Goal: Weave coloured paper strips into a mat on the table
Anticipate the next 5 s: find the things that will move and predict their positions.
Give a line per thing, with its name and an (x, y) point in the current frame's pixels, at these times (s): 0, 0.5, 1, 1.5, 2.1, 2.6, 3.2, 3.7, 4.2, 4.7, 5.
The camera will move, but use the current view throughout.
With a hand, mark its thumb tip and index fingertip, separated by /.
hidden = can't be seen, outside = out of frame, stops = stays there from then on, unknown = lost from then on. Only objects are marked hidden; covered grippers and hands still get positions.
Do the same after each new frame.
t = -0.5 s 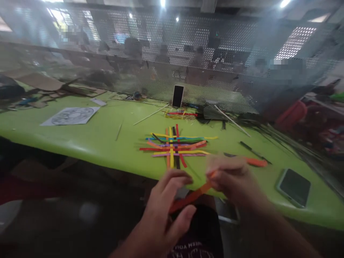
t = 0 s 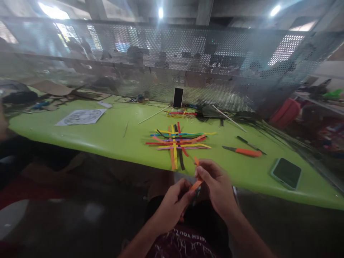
orange paper strip: (197, 184) (196, 193) (205, 199) (194, 207) (193, 223) (188, 204) (188, 195) (189, 200) (188, 205) (195, 208) (195, 207)
left hand: (196, 188)/(190, 196) (197, 199)/(189, 206) (194, 208)/(188, 211) (186, 194)/(186, 204) (196, 232)/(197, 229) (193, 201)/(191, 210) (194, 196)/(195, 200) (193, 199)/(194, 204) (195, 206)/(192, 209) (191, 207)/(195, 214) (192, 208)/(193, 213)
right hand: (196, 168)/(196, 165) (200, 185)/(197, 191) (206, 201)/(206, 208) (203, 210)/(202, 223) (199, 237)/(200, 245) (194, 216)/(193, 222) (201, 196)/(198, 194) (200, 200)/(197, 199) (199, 211)/(192, 210) (204, 210)/(199, 211) (205, 207)/(202, 210)

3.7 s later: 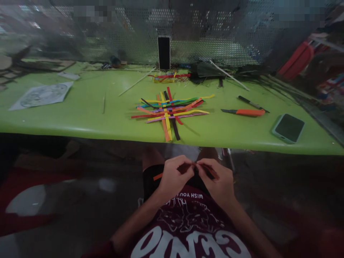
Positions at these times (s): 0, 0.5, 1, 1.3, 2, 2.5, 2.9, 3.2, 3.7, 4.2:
orange paper strip: (188, 168) (187, 172) (194, 173) (195, 172) (193, 179) (192, 179) (196, 175) (191, 173) stops
left hand: (193, 166)/(194, 170) (194, 171)/(192, 174) (191, 172)/(195, 177) (191, 173)/(193, 177) (192, 175)/(194, 179) (192, 179)/(199, 180) (192, 174)/(193, 176) (192, 175)/(193, 175) (191, 174)/(192, 178) (189, 177)/(193, 181)
right hand: (199, 167)/(197, 166) (199, 175)/(192, 176) (203, 173)/(199, 174) (205, 171)/(201, 173) (198, 184)/(202, 193) (200, 177)/(206, 185) (200, 174)/(199, 177) (198, 172)/(196, 169) (197, 173)/(192, 169) (200, 174)/(192, 173)

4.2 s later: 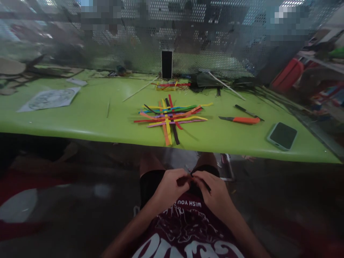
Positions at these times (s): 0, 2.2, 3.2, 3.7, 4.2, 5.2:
orange paper strip: (189, 178) hidden (193, 155) (200, 157) (227, 147) hidden
left hand: (188, 181)/(192, 185) (187, 173)/(188, 182) (185, 161)/(183, 167) (195, 169)/(190, 180) (191, 161)/(188, 170) (189, 158)/(189, 167)
right hand: (198, 178)/(191, 177) (191, 164)/(179, 164) (201, 150)/(211, 160) (198, 162)/(202, 168) (199, 150)/(207, 163) (189, 153)/(194, 164)

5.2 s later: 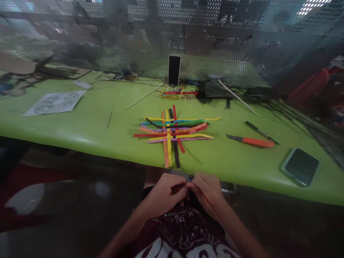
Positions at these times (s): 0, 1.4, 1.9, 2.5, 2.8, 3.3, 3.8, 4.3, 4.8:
orange paper strip: hidden (213, 213) (216, 217) (235, 196) (221, 188) (232, 204) (233, 200) (234, 195) (235, 191)
left hand: (188, 187)/(187, 199) (189, 187)/(187, 196) (194, 188)/(186, 196) (193, 187)/(189, 194) (196, 192)/(188, 199) (190, 186)/(190, 194) (188, 188)/(188, 195) (192, 190)/(191, 195) (198, 188)/(193, 199)
right hand: (188, 184)/(193, 193) (190, 183)/(193, 190) (189, 194)/(193, 196) (193, 183)/(196, 195) (193, 183)/(199, 198) (193, 181)/(196, 194) (192, 186)/(197, 196) (196, 188)/(201, 197) (196, 185)/(199, 198)

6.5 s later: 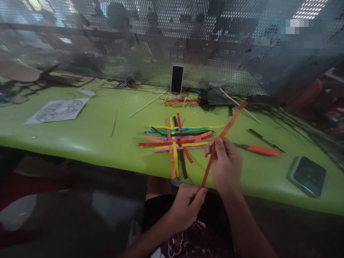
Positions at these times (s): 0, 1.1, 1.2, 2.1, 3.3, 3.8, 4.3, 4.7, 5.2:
orange paper strip: (216, 145) (232, 163) (236, 163) (231, 154) (219, 167) (214, 172) (216, 172) (216, 171) (210, 171)
left hand: (207, 188)/(196, 212) (217, 201)/(203, 226) (220, 202)/(205, 226) (234, 205)/(229, 220) (183, 166)/(187, 164) (183, 165)/(186, 165) (174, 160)/(179, 159) (181, 166)/(180, 167) (188, 157)/(188, 149)
right hand: (217, 138)/(211, 148) (251, 120)/(247, 132) (256, 117)/(253, 129) (233, 159)/(224, 153) (228, 174)/(221, 171) (223, 179)/(216, 173) (223, 179)/(218, 173) (222, 177)/(217, 171) (216, 177)/(213, 170)

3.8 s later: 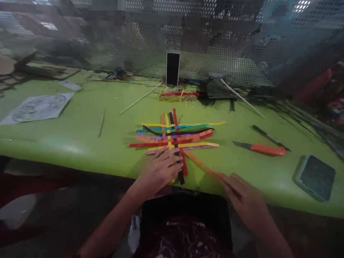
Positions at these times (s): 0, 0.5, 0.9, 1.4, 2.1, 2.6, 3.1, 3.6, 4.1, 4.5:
orange paper strip: (214, 174) (216, 175) (216, 174) (209, 173) (194, 160) (190, 156) (192, 158) (192, 155) (193, 154) (196, 152)
left hand: (179, 168)/(183, 168) (169, 164)/(175, 162) (177, 172)/(175, 173) (185, 157)/(185, 149) (185, 158)/(187, 149) (185, 155)/(187, 149) (185, 156)/(187, 150) (185, 156)/(187, 149) stops
right hand: (224, 183)/(216, 175) (223, 182)/(218, 175) (222, 181)/(217, 173) (216, 180)/(212, 171) (193, 170)/(192, 157) (199, 170)/(187, 155) (199, 167)/(188, 157) (198, 164)/(190, 156) (201, 163)/(192, 156) (203, 161)/(196, 156)

